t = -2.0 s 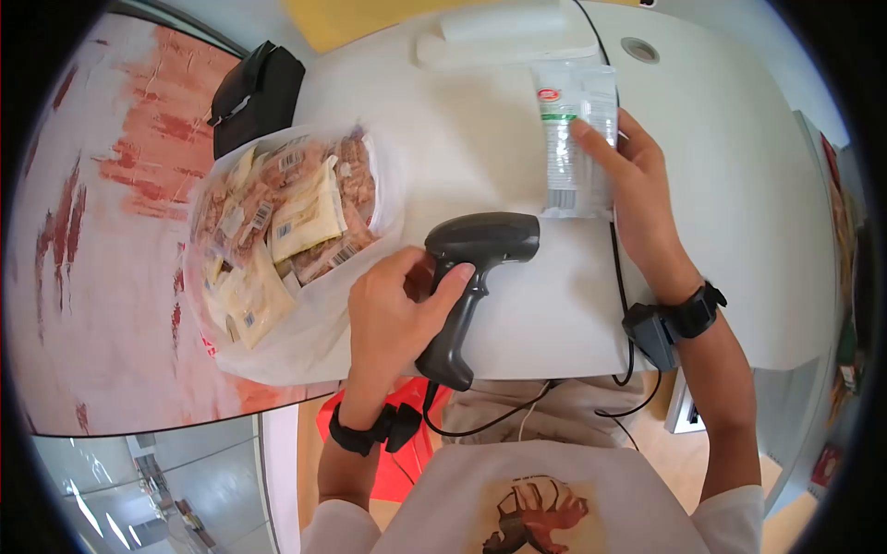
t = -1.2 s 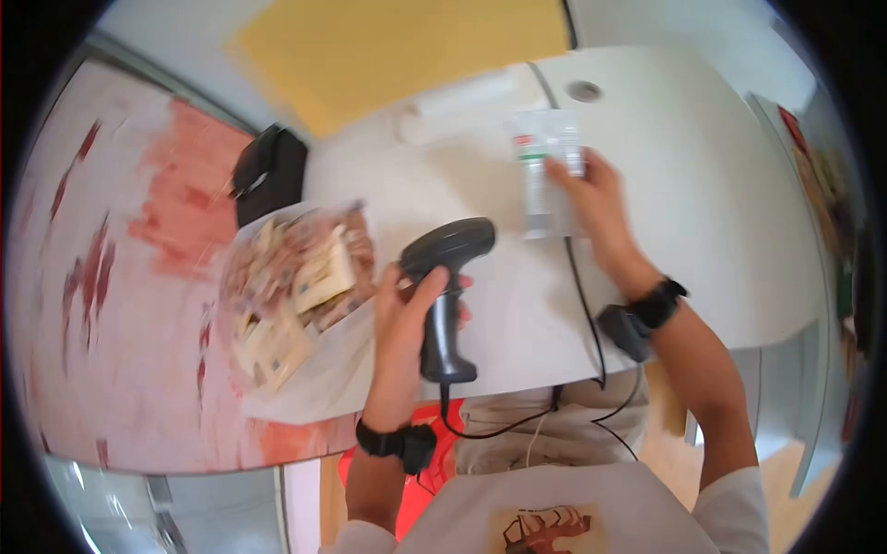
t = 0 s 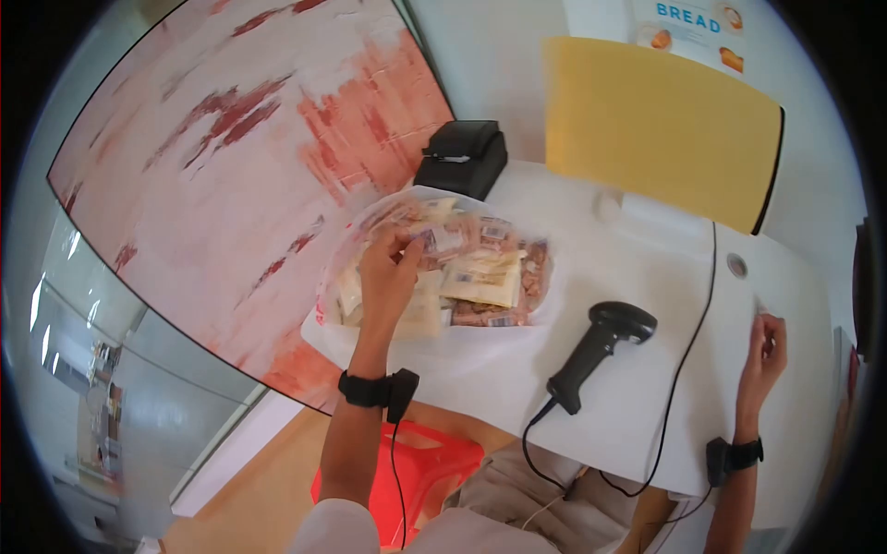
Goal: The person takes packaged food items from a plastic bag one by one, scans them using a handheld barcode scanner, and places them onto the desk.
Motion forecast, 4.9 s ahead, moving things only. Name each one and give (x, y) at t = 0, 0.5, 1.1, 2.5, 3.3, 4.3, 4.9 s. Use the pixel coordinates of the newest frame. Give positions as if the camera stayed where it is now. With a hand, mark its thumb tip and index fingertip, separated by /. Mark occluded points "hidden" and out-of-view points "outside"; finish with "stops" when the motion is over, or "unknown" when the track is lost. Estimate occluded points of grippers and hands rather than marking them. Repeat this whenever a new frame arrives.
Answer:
black handheld barcode scanner: (599, 346) (599, 346) (620, 347) (596, 345) (605, 337) (578, 330) (591, 332)
white packet with green stripe: (764, 313) (773, 338) (773, 338) (773, 338) (773, 338) hidden hidden
clear packet of brown meat snack: (443, 241) (654, 332) (675, 325) (746, 314) stops
pale yellow snack packet: (484, 277) (484, 277) (484, 277) (482, 274) (688, 321) (784, 322) (786, 339)
left hand: (421, 246)/(417, 246) (609, 306)/(597, 297) (628, 362)/(622, 329) (485, 305)/(487, 293) (606, 342)/(600, 322) (599, 333)/(591, 309) (586, 335)/(578, 317)
right hand: (761, 324)/(759, 325) (681, 340)/(667, 338) (702, 323)/(690, 331) (743, 318)/(746, 304) (714, 324)/(702, 312) (797, 339)/(793, 333) (799, 341)/(808, 339)

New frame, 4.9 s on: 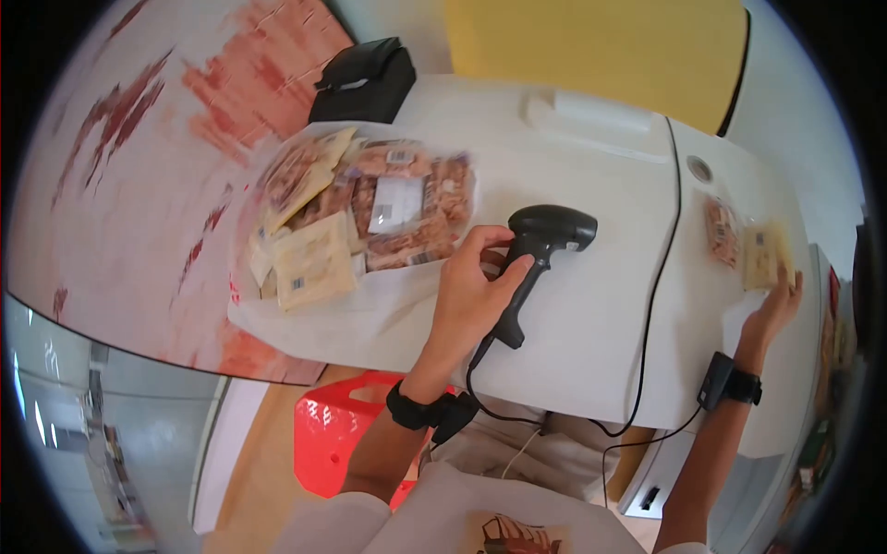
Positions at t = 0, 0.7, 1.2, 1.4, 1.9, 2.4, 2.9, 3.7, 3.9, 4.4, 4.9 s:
black handheld barcode scanner: (534, 256) (528, 251) (528, 251) (522, 253) (603, 270) (548, 260) (533, 261) stops
clear packet of brown meat snack: (409, 247) (421, 231) (624, 271) (645, 244) (636, 241) (748, 237) (747, 248) stops
white packet with green stripe: (396, 204) (396, 204) (396, 204) (396, 204) (396, 204) (396, 204) (396, 204) (408, 215) (397, 225) (645, 284) (667, 262)
left hand: (526, 261)/(513, 240) (394, 248)/(386, 237) (564, 246)/(550, 218) (531, 261)/(497, 242) (612, 289)/(608, 254) (550, 268)/(543, 249) (531, 271)/(512, 247) (395, 223)/(381, 211) (363, 225)/(361, 217) (615, 299)/(630, 294) (537, 262)/(505, 261)
right hand: (782, 260)/(789, 258) (713, 244)/(709, 231) (654, 263)/(650, 247) (681, 239)/(672, 235) (671, 244)/(662, 240) (773, 254)/(773, 245) (764, 254)/(774, 235) (739, 254)/(735, 240) (732, 255)/(729, 241) (665, 286)/(641, 307) (679, 266)/(663, 264)

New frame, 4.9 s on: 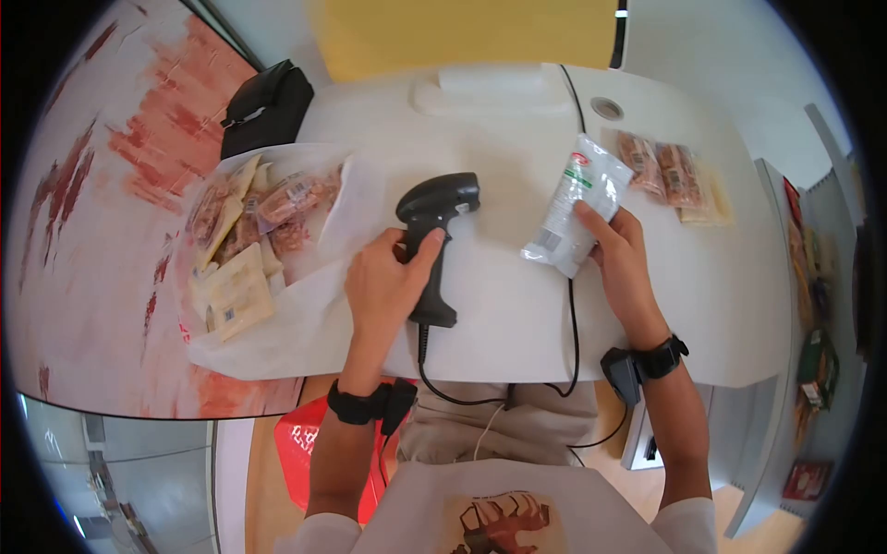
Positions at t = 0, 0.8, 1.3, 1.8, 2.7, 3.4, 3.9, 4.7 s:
black handheld barcode scanner: (430, 233) (466, 266) (456, 264) (441, 271) hidden (513, 242) (457, 254) (470, 267)
white packet with green stripe: (577, 205) (641, 207) (713, 187) stops
clear packet of brown meat snack: (288, 201) (288, 201) (288, 201) (285, 202) (539, 221) (558, 193) (639, 146) (674, 171)
left hand: (432, 238)/(406, 245) (471, 276)/(456, 242) (444, 281)/(439, 255) (294, 241)/(281, 217) (495, 240)/(510, 193) (525, 254)/(498, 228) (467, 240)/(465, 227) (463, 248)/(445, 254)
right hand: (586, 204)/(572, 208) (651, 198)/(654, 186) (729, 179)/(738, 172) (582, 180)/(574, 183) (571, 198)/(546, 195) (587, 191)/(580, 189) (654, 166)/(658, 155) (673, 160)/(696, 150)

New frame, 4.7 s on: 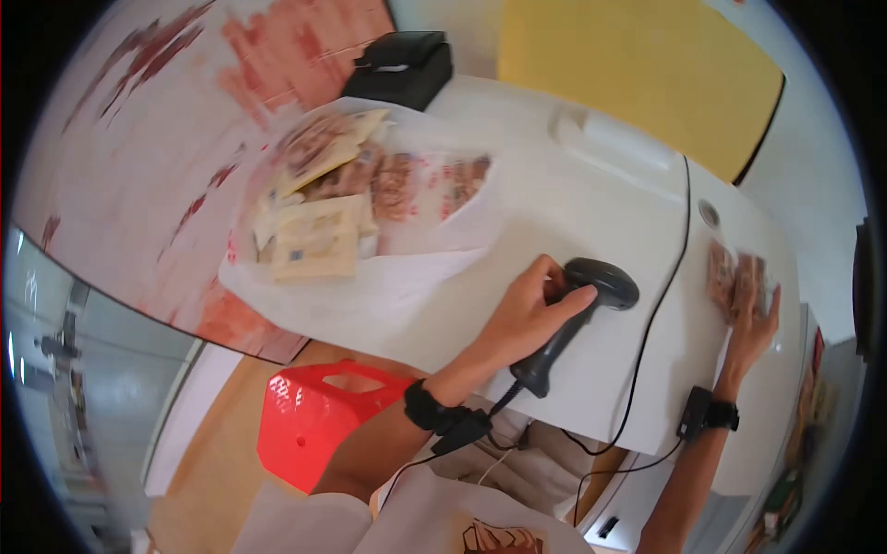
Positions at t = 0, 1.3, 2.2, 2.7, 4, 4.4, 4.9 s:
black handheld barcode scanner: (571, 312) (566, 301) (553, 299) (601, 283) (564, 293) (580, 299) (580, 299)
clear packet of brown meat snack: (747, 294) (750, 320) stops
clear packet of brown meat snack: (464, 183) (453, 166) (692, 255) (672, 263) (771, 298) stops
clear packet of brown meat snack: (395, 187) (395, 187) (395, 187) (395, 187) (395, 187) (405, 189) (418, 191)
left hand: (584, 294)/(561, 291) (456, 153)/(432, 139) (574, 305)/(546, 297) (635, 306)/(624, 265) (589, 299)/(572, 273) (439, 195)/(449, 184) (414, 161)/(407, 141)
right hand: (752, 285)/(769, 282) (767, 305)/(768, 290) (709, 266)/(687, 261) (701, 267)/(676, 270) (779, 337)/(786, 321) (686, 297)/(676, 292) (680, 308)/(672, 301)

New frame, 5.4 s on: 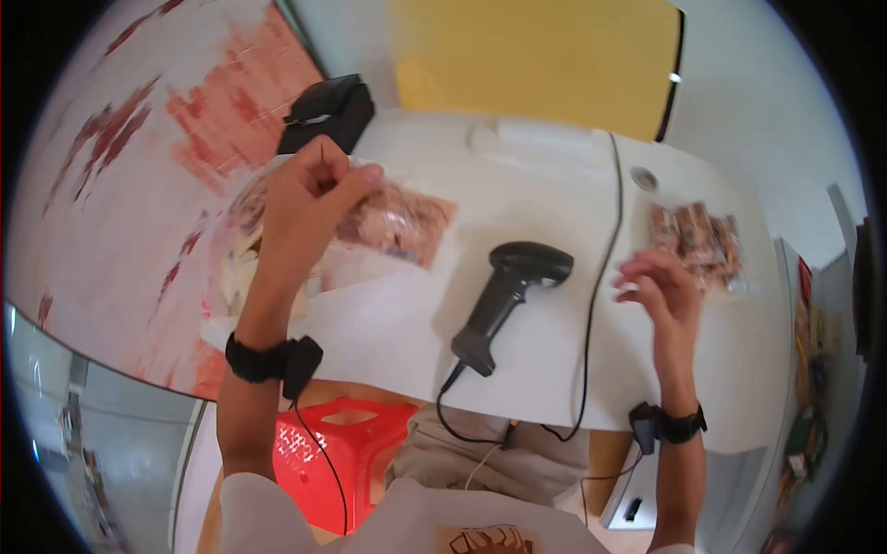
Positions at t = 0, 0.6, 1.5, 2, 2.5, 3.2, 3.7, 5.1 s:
black handheld barcode scanner: (507, 294) (510, 297) (514, 296) (495, 301) (481, 277) (476, 285) stops
clear packet of brown meat snack: (396, 222) (612, 258) (658, 266) (761, 291) hidden hidden (759, 273) (759, 273)
pale yellow snack packet: (244, 281) (244, 281) (244, 281) (244, 281) (244, 281) (295, 287) (468, 292) (772, 329)
left hand: (376, 166)/(349, 185) (507, 319)/(479, 306) (530, 338)/(529, 282) (506, 323)/(503, 296) (467, 274)/(445, 241) (263, 295)/(250, 287) (423, 304)/(395, 276) (461, 273)/(449, 269)
right hand: (638, 283)/(636, 260) (641, 265)/(635, 261) (691, 288)/(685, 278) (778, 296)/(774, 294) (759, 311)/(759, 298) (685, 279)/(679, 272) (569, 329)/(562, 294) (779, 352)/(778, 344)

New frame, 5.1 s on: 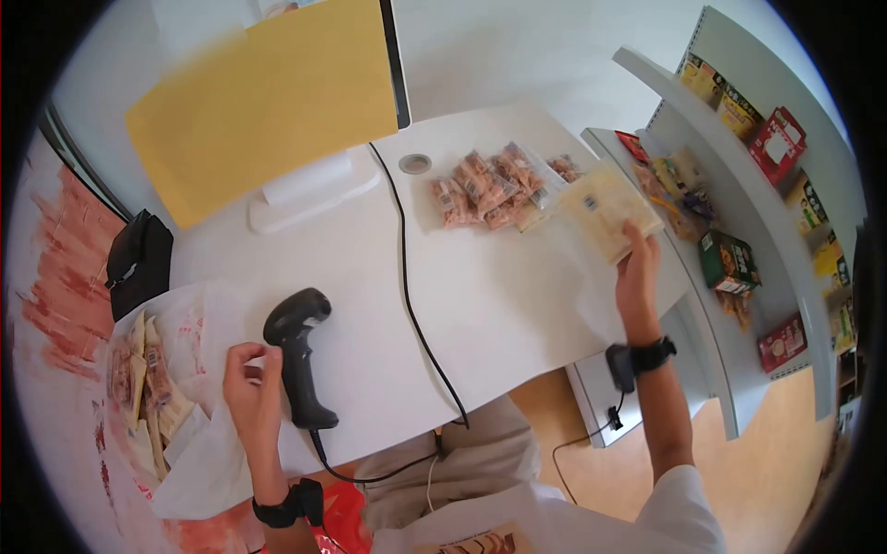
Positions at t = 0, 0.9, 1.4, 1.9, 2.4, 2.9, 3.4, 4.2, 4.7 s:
pale yellow snack packet: (607, 211) (572, 170) stops
white packet with green stripe: (186, 436) (186, 436) (186, 436) (186, 436) (186, 436) (197, 426) (140, 402) (359, 310) (405, 260)
left hand: (279, 352)/(270, 353) outside (457, 549)/(417, 551) outside (288, 510)/(287, 514) (184, 438)/(172, 443) (135, 426)/(138, 439) (261, 353)/(243, 343) (337, 373)/(308, 343)
right hand: (628, 224)/(625, 217) (594, 266)/(593, 254) (597, 266)/(593, 259) (595, 268)/(589, 264) (595, 265)/(590, 258) (558, 265)/(546, 257) (501, 288)/(488, 285) (360, 344)/(351, 314) (401, 258)/(391, 249)

